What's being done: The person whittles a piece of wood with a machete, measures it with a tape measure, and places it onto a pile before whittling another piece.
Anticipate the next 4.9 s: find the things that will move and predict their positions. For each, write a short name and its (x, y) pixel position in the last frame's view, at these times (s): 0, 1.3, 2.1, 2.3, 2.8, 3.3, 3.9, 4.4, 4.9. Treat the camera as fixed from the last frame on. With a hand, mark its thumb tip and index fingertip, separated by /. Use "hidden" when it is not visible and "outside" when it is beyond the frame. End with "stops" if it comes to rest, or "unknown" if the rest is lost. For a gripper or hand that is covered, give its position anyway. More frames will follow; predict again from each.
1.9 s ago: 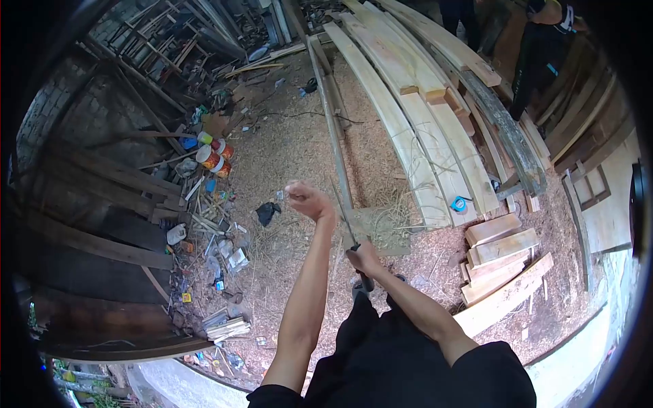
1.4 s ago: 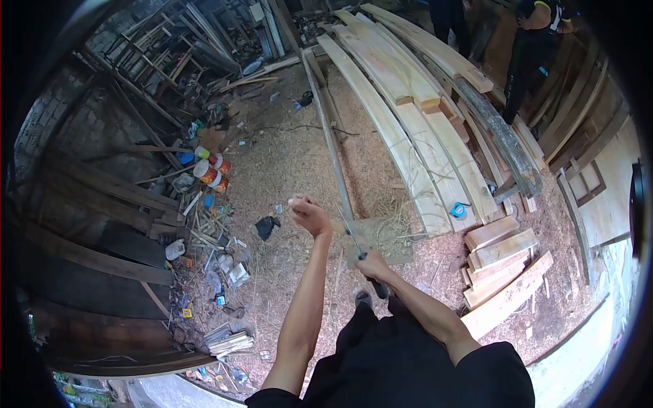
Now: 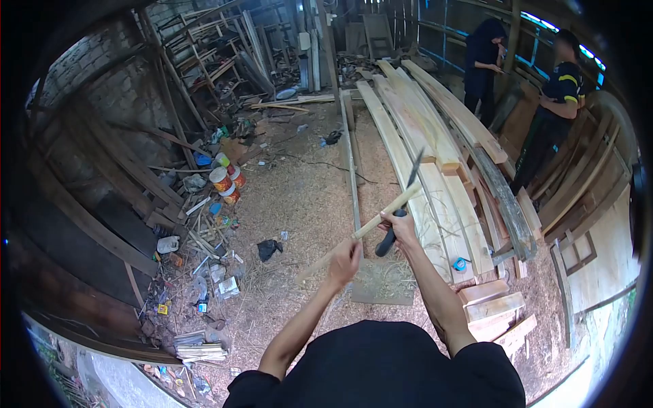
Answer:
machete with black handle: (405, 198) (399, 275) (392, 274) (393, 273) (385, 266) (384, 273) (392, 279) (371, 258) (375, 263)
thin pale wooden strip: (365, 228) (350, 257) (384, 247) (385, 248) (391, 251) (387, 255) (391, 251) (387, 253) (377, 259)
left hand: (361, 251)/(356, 239) (352, 255)/(351, 253) (365, 220)/(363, 242) (366, 225)/(363, 247) (377, 227)/(373, 248) (369, 234)/(365, 255) (367, 224)/(369, 246) (362, 229)/(368, 249) (347, 233)/(354, 253)
right hand: (383, 213)/(385, 215) (403, 273)/(400, 289) (397, 278)/(397, 294) (404, 280)/(403, 299) (396, 275)/(400, 294) (398, 290)/(397, 305) (398, 283)/(398, 301) (389, 274)/(386, 288) (388, 276)/(388, 290)

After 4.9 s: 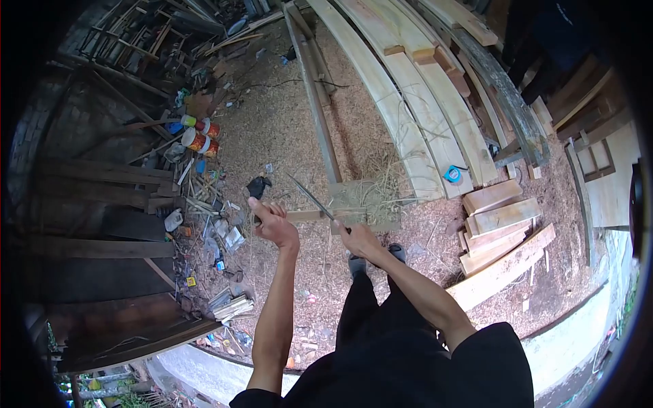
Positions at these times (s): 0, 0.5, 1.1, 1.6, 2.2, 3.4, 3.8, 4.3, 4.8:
machete with black handle: (321, 207) (335, 215) (370, 220) (379, 223) (369, 222) (359, 213) (373, 218) (381, 231) (371, 185)
thin pale wooden strip: (301, 216) (308, 214) (312, 208) (304, 211) (305, 213) (298, 209) (296, 208) (292, 203) (307, 182)
left hand: (251, 199)/(269, 218) (259, 196)/(276, 219) (263, 188)/(276, 212) (247, 195)/(265, 216) (252, 196)/(272, 211) (243, 192)/(257, 214) (242, 191)/(256, 213) (256, 180)/(269, 197) (322, 198)/(316, 190)
right hand: (337, 222)/(347, 234) (350, 227)/(358, 241) (374, 226)/(382, 240) (383, 229)/(390, 247) (369, 232)/(368, 249) (367, 224)/(368, 241) (378, 227)/(385, 243) (378, 243)/(385, 253) (359, 206)/(368, 213)

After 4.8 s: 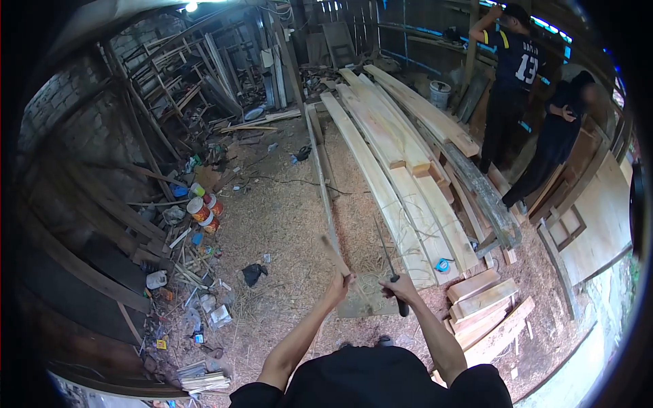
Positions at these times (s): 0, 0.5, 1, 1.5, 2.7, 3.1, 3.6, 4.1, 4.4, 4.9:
machete with black handle: (391, 266) (368, 217) (363, 222) (368, 228) (373, 256) (369, 256) (351, 262) (350, 267) (345, 281) (345, 278)
thin pale wooden strip: (340, 262) (341, 242) (326, 257) (323, 266) (292, 256) (298, 254) (324, 260) (330, 274) (326, 276) (324, 275)
left hand: (350, 276)/(346, 269) (336, 260)/(331, 255) (322, 258)/(321, 256) (324, 257)/(325, 258) (273, 257)/(278, 258) (299, 255)/(302, 255) (331, 268)/(327, 268) (311, 246)/(318, 257) (310, 250)/(316, 267) (305, 251)/(311, 267)
right hand: (381, 282)/(386, 288) (352, 234)/(354, 238) (344, 237)/(344, 241) (349, 244)/(347, 246) (359, 252)/(360, 258) (358, 269)/(360, 273) (346, 273)/(350, 273) (351, 276)/(357, 288) (353, 283)/(354, 301) (352, 282)/(354, 301)

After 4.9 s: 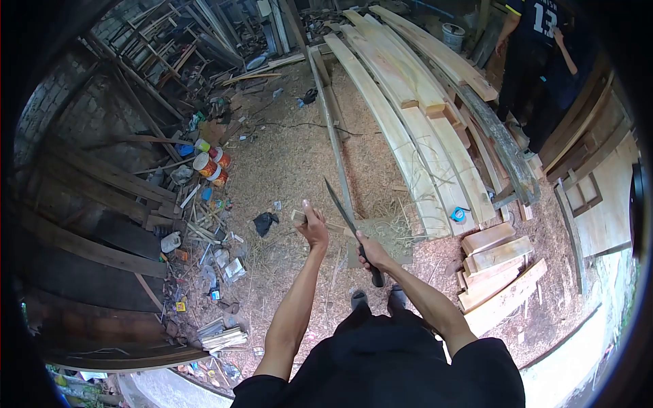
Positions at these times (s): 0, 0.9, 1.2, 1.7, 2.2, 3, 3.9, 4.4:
machete with black handle: (352, 227) (349, 227) (345, 232) (364, 247) (357, 241) (367, 244) (381, 238) (361, 243)
thin pale wooden strip: (326, 225) (324, 229) (323, 229) (318, 231) (329, 233) (323, 238) (337, 224) (331, 236)
left hand: (305, 200)/(312, 217) (301, 205)/(308, 221) (299, 206)/(306, 221) (291, 206)/(300, 224) (306, 212)/(314, 230) (288, 225)/(298, 244) (279, 218)/(295, 220) (274, 242)/(292, 242)
right hand: (360, 232)/(362, 254) (356, 230)/(359, 251) (351, 237)/(356, 257) (365, 242)/(369, 261) (360, 242)/(365, 264) (373, 250)/(384, 262) (386, 243)/(395, 259) (365, 247)/(373, 260)

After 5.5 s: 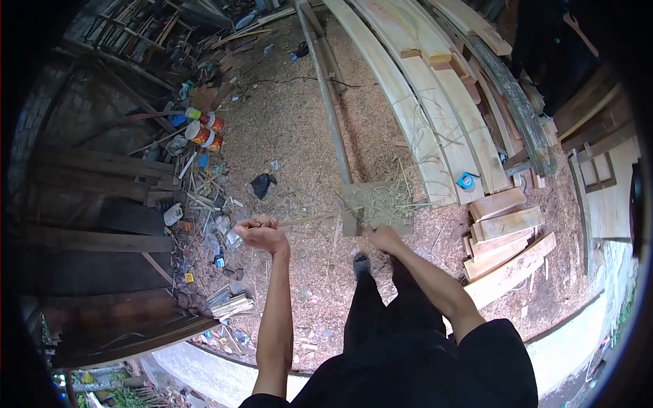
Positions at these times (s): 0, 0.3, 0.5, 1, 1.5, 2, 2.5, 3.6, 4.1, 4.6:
machete with black handle: (358, 219) (323, 211) (357, 216) (373, 221) (356, 216) (299, 214) (310, 212) (367, 217) (311, 205) (355, 214)
thin pale wooden strip: (297, 220) (312, 212) (308, 217) (303, 214) (307, 209) (303, 217) (295, 218) (305, 206) (309, 205) (313, 206)
left hand: (231, 229)/(253, 225) (243, 216)/(265, 216) (240, 229)/(262, 225) (229, 229)/(251, 224) (233, 218)/(257, 216) (228, 232)/(250, 225) (226, 232)/(247, 226) (235, 212)/(258, 211) stops
right hand: (363, 225)/(373, 237) (347, 228)/(356, 243) (364, 222)/(370, 237) (375, 225)/(386, 235) (360, 219)/(369, 235) (321, 225)/(336, 238) (324, 222)/(342, 233) (372, 218)/(381, 232) (330, 217)/(342, 232) (357, 216)/(369, 228)

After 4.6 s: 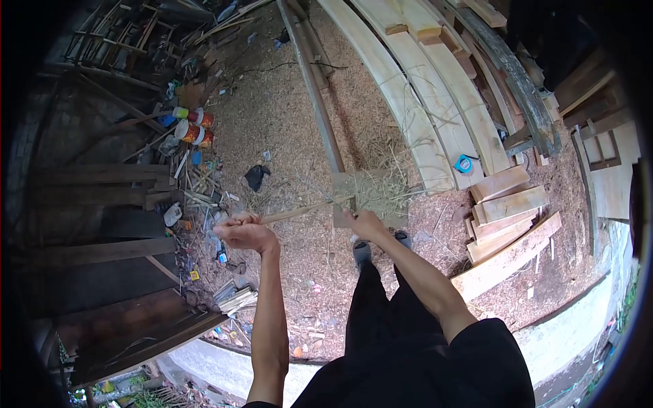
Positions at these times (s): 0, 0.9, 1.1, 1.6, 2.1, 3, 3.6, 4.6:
machete with black handle: (342, 210) (370, 209) (348, 213) (323, 207) (366, 205) (322, 203) (345, 204) (297, 195)
thin pale wooden strip: (287, 214) (281, 209) (278, 206) (284, 209) (273, 208) (280, 208) (277, 208) (280, 200)
left hand: (210, 232)/(234, 227) (208, 221)/(234, 214) (203, 211)/(231, 208) (203, 223)/(229, 223) (197, 228)/(216, 212) (209, 223)/(228, 220) (204, 227)/(222, 224) (210, 212)/(230, 212)
right hand: (344, 213)/(358, 224) (375, 213)/(388, 225) (353, 216)/(367, 228) (339, 220)/(353, 228) (372, 211)/(385, 221) (330, 206)/(341, 221) (349, 208)/(361, 221) (315, 206)/(329, 222)

